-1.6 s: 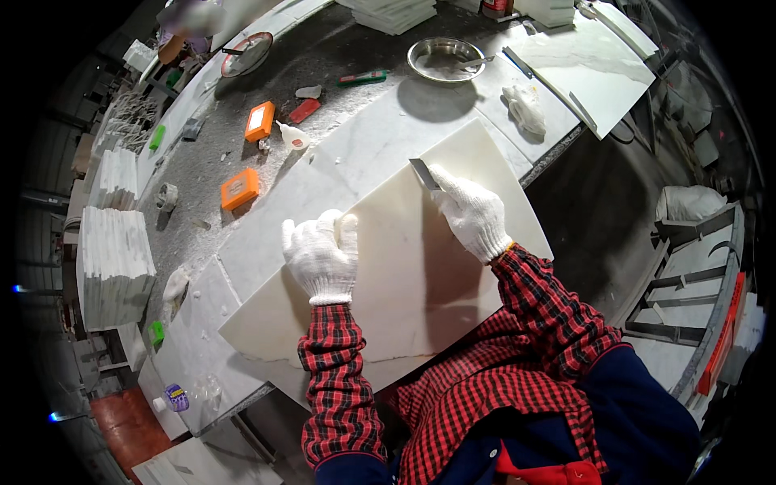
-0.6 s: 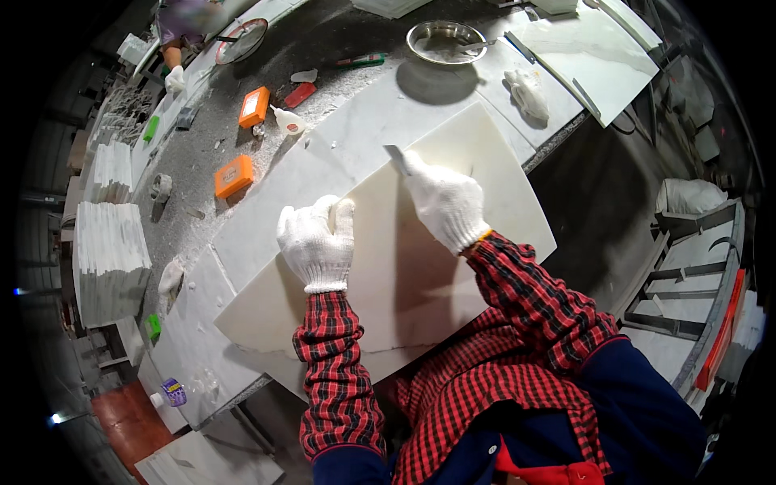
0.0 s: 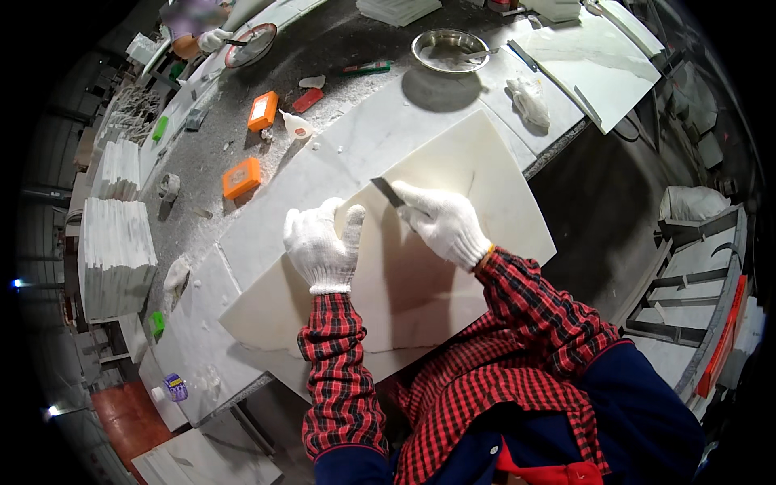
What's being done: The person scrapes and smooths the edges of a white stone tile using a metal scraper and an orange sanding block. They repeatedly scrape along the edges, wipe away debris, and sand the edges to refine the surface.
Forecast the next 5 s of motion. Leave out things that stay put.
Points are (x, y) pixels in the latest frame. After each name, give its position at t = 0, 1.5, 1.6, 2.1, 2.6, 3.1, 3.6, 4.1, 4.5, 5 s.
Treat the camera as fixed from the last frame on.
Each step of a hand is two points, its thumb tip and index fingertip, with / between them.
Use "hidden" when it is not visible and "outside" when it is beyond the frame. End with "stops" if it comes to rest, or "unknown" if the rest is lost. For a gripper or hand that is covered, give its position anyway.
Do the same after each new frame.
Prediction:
flat metal scraper blade: (389, 193) (400, 165) (395, 169) (429, 174) (414, 170) (400, 170) (358, 215) (441, 158) (404, 201) (468, 197)
left hand: (362, 205)/(340, 204) (341, 207)/(341, 207) (341, 206)/(341, 205) (340, 206)/(341, 209) (340, 206)/(341, 208) (339, 206)/(341, 208) (366, 207)/(344, 207) (347, 206)/(342, 208) (348, 206)/(342, 208) (399, 192)/(375, 163)
right hand: (403, 212)/(394, 187) (415, 185)/(404, 160) (413, 186)/(401, 158) (439, 197)/(439, 165) (423, 188)/(416, 166) (417, 188)/(406, 160) (379, 235)/(369, 210) (451, 176)/(450, 153) (422, 213)/(415, 193) (484, 218)/(481, 200)

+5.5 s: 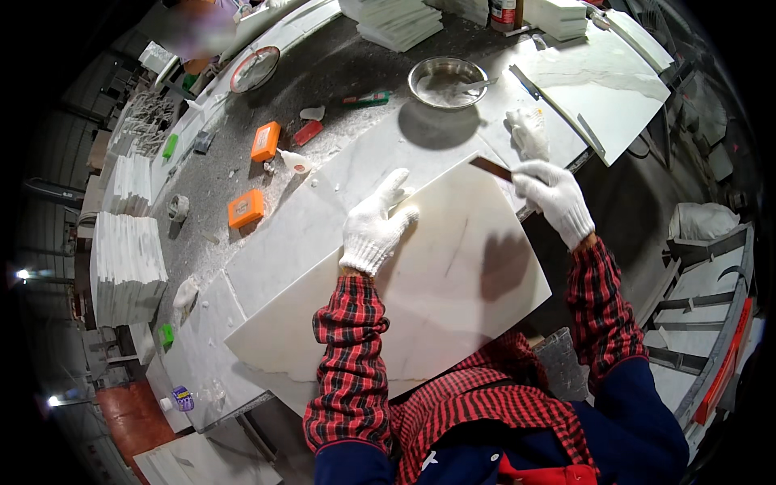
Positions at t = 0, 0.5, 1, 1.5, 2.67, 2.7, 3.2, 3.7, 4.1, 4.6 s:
flat metal scraper blade: (493, 170) (469, 92) (446, 99) (467, 140) (433, 193) (433, 193) (433, 191) (436, 205) stops
right hand: (518, 180)/(512, 176) (483, 97)/(477, 93) (459, 98)/(453, 97) (494, 142)/(482, 141) (462, 198)/(449, 184) (461, 198)/(449, 184) (467, 194)/(453, 179) (469, 205)/(456, 198) (466, 203)/(454, 198) (462, 200)/(451, 196)

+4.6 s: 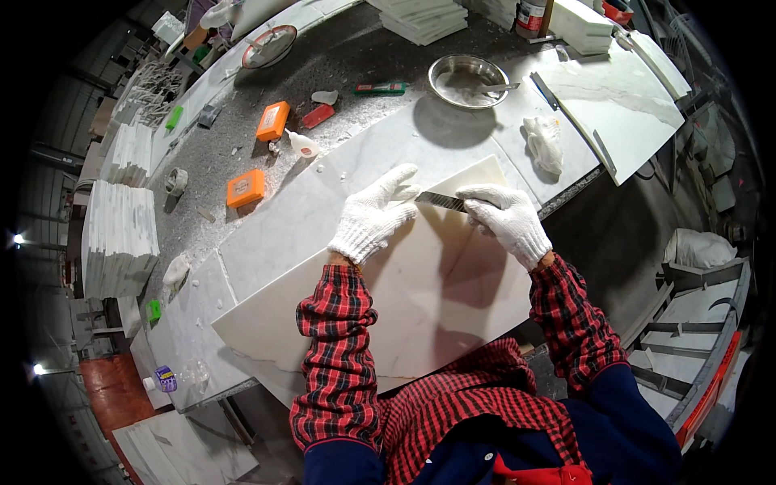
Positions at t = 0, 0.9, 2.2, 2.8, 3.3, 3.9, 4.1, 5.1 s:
large white marble tile: (393, 286) (378, 303) (379, 309) (382, 300) stops
flat metal scraper blade: (443, 201) (457, 82) hidden (465, 96) stops
small white glue bottle: (303, 145) (303, 145) (345, 99) (471, 205) (463, 197) stops
left hand: (411, 212)/(404, 170) (424, 198)/(425, 161) (431, 190)/(433, 166) (418, 206)/(412, 168) stops
right hand: (471, 203)/(459, 196) (479, 87)/(480, 86) (353, 109)/(359, 107) (480, 209)/(477, 198) (472, 189)/(464, 185) (472, 187)/(466, 186) (469, 185)/(466, 185) (466, 181)/(466, 185)

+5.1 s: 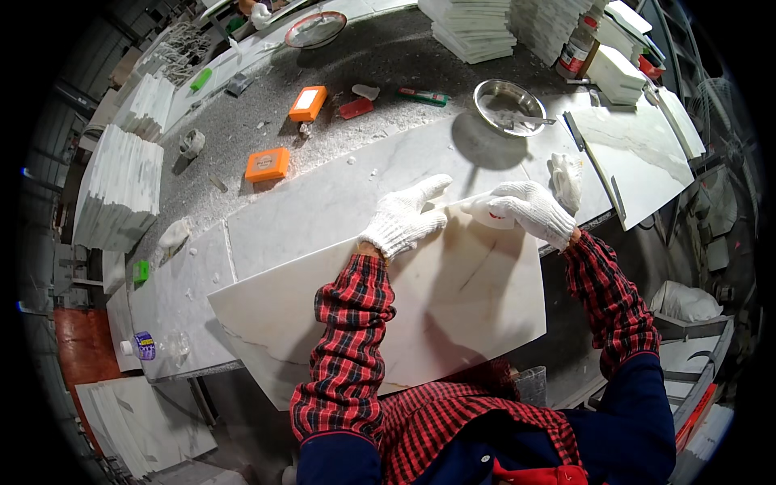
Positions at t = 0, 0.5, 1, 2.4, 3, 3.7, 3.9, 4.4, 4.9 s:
flat metal scraper blade: (509, 122) (509, 122) hidden (506, 123) (509, 120) (521, 131) (511, 159) (471, 207) (476, 205)
small white glue bottle: (489, 212) (503, 174) (407, 106) (397, 116) stops
left hand: (446, 215)/(441, 178) (439, 210)/(438, 169) (426, 199)/(433, 180) (416, 197)/(423, 180) (412, 196)/(425, 176) stops
right hand: (496, 201)/(492, 205) (512, 170)/(501, 170) (408, 121)/(413, 105) (514, 127)/(529, 110) (531, 122)/(524, 122) (544, 139)/(533, 135) (541, 165)/(529, 161) (500, 210)/(489, 206) (505, 208)/(492, 204)

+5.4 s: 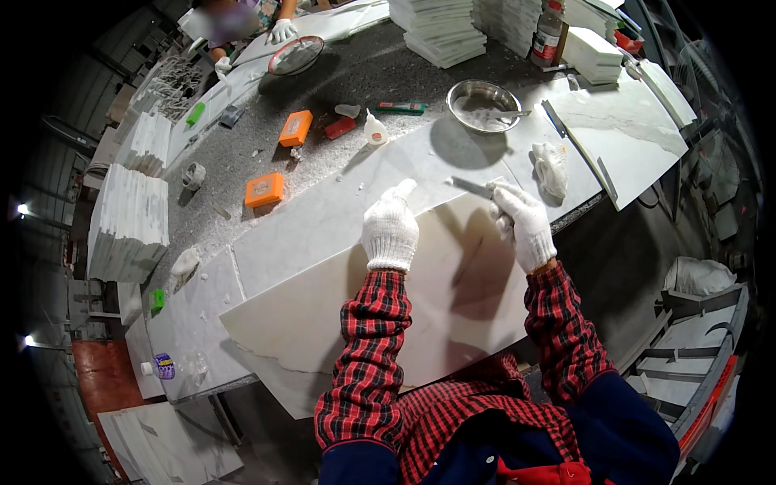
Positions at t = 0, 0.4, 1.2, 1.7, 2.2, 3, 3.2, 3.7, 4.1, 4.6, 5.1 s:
flat metal scraper blade: (472, 188) (518, 114) (496, 170) (492, 161) (437, 308) (444, 313) (446, 314) (450, 316) (443, 329) (468, 246) (452, 217)
left hand: (401, 203)/(411, 184) (401, 202)/(408, 177) (466, 266)/(462, 219) (382, 254)/(370, 228) (432, 293)/(435, 282) (459, 324)/(461, 315) (460, 327)/(469, 317) (425, 322)/(423, 307) (429, 321)/(431, 313) (417, 303)/(410, 286) (379, 252)/(358, 232)
right hand: (501, 189)/(490, 187) (527, 112)/(525, 107) (502, 182)/(507, 166) (508, 178)/(508, 165) (460, 313)/(451, 302) (462, 340)/(463, 345) (465, 339)/(458, 333) (460, 329)/(449, 328) (450, 342)/(441, 339) (470, 269)/(470, 258) (459, 236)/(462, 212)

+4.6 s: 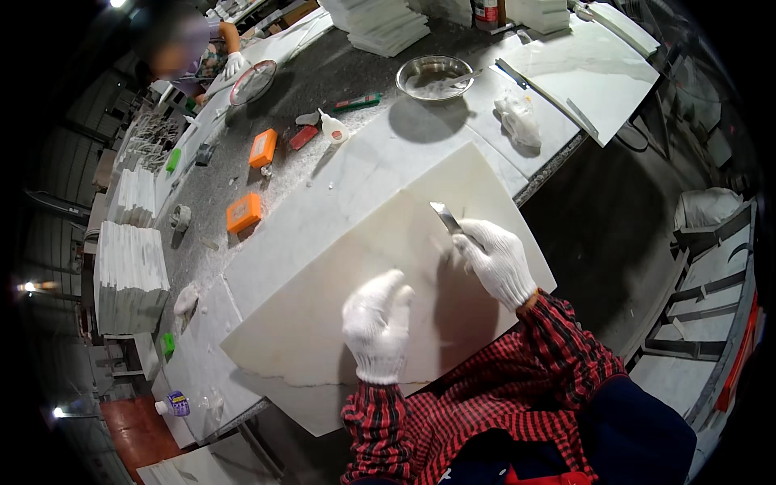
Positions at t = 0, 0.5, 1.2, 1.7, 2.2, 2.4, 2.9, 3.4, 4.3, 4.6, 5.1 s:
flat metal scraper blade: (447, 221) (421, 194) (414, 193) (413, 202) (450, 220) (472, 222) (416, 246) (419, 194) (423, 193) (418, 194) (411, 196)
left hand: (404, 291)/(393, 275) (358, 249)/(332, 233) (363, 253)/(335, 235) (361, 255)/(336, 238) (433, 280)/(427, 255) (432, 238)/(413, 206) (315, 236)/(276, 219) (335, 245)/(333, 250) stops
right hand: (455, 243)/(453, 233) (434, 212)/(429, 185) (436, 212)/(430, 185) (436, 223)/(423, 198) (458, 240)/(457, 214) (475, 246)/(476, 221) (427, 275)/(423, 241) (433, 214)/(429, 188) (436, 216)/(432, 184) (431, 215)/(428, 186) (425, 218)/(416, 190)

